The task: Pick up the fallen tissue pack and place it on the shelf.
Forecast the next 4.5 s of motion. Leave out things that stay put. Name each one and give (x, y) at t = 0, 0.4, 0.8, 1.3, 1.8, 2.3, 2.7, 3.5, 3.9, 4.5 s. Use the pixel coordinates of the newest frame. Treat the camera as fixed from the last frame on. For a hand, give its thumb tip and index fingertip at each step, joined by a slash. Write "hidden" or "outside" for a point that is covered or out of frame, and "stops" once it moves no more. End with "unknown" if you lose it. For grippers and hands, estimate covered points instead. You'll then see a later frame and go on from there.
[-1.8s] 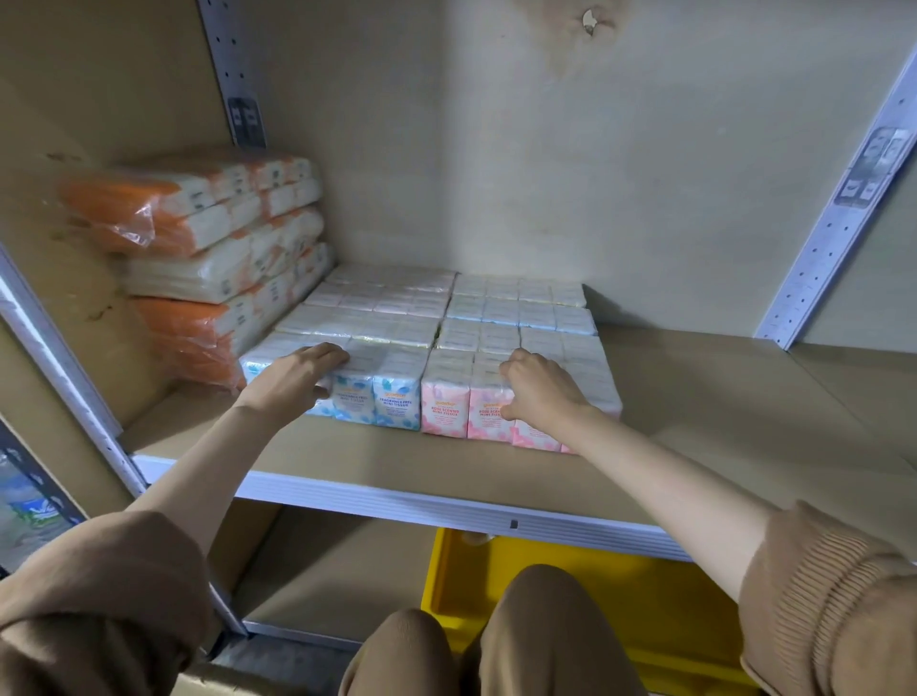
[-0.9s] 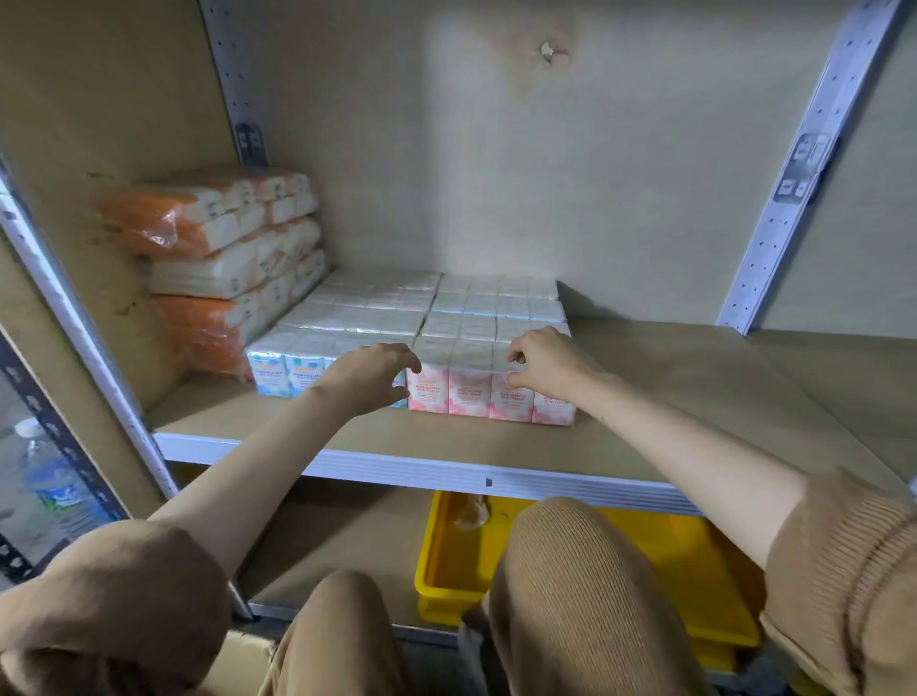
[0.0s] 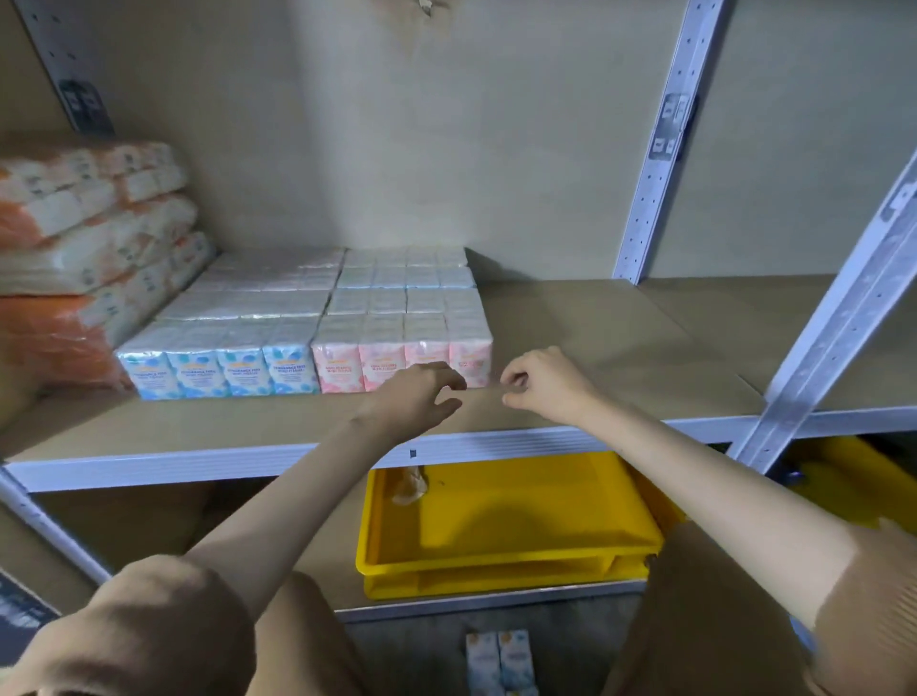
small blue tissue pack: (483, 660) (483, 660) (483, 660) (483, 660) (486, 659) (512, 582) (535, 507) (548, 381) (553, 381) (544, 363)
small blue tissue pack: (516, 657) (516, 657) (516, 657) (516, 659) (520, 656) (549, 579) (588, 519) (590, 371) (584, 372) (573, 359)
left hand: (460, 394)/(464, 378) (506, 560)/(505, 554) (473, 630)/(467, 633) (476, 669)/(466, 670) (484, 663)/(474, 665) (508, 582)/(498, 583) (532, 510)/(520, 508) (548, 371)/(527, 383) (559, 398)/(550, 375) (541, 377)/(537, 363)
right hand: (501, 389)/(499, 375) (535, 552)/(539, 549) (546, 633)/(548, 635) (520, 674)/(523, 673) (525, 664)/(530, 665) (555, 595)/(555, 592) (602, 529)/(604, 526) (599, 369)/(612, 376) (586, 385)/(580, 361) (578, 370)/(566, 351)

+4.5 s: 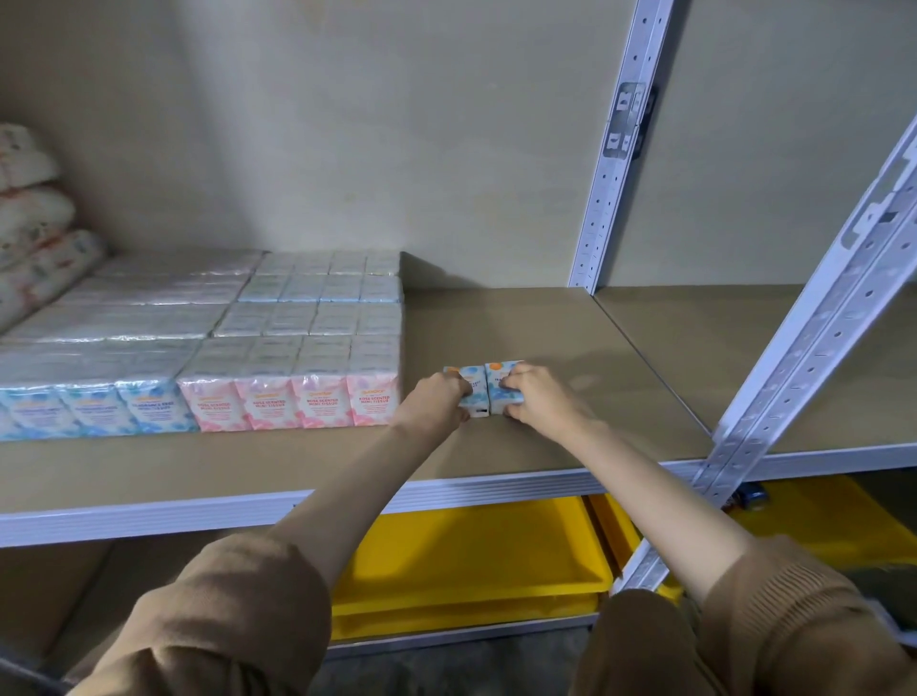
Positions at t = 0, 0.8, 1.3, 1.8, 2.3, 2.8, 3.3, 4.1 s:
small blue tissue pack: outside outside outside outside outside (424, 673) (466, 580) (473, 435)
small blue tissue pack: outside outside outside outside outside (472, 668) (529, 547) (527, 433)
left hand: (463, 410)/(463, 391) (483, 482)/(481, 452) outside/(410, 695) outside outside (416, 683)/(415, 682) (459, 577)/(455, 576) (473, 419)/(454, 407)
right hand: (507, 401)/(498, 377) (492, 469)/(486, 437) (476, 690)/(486, 689) outside outside (476, 680)/(482, 672) (535, 550)/(541, 544) (529, 413)/(547, 432)

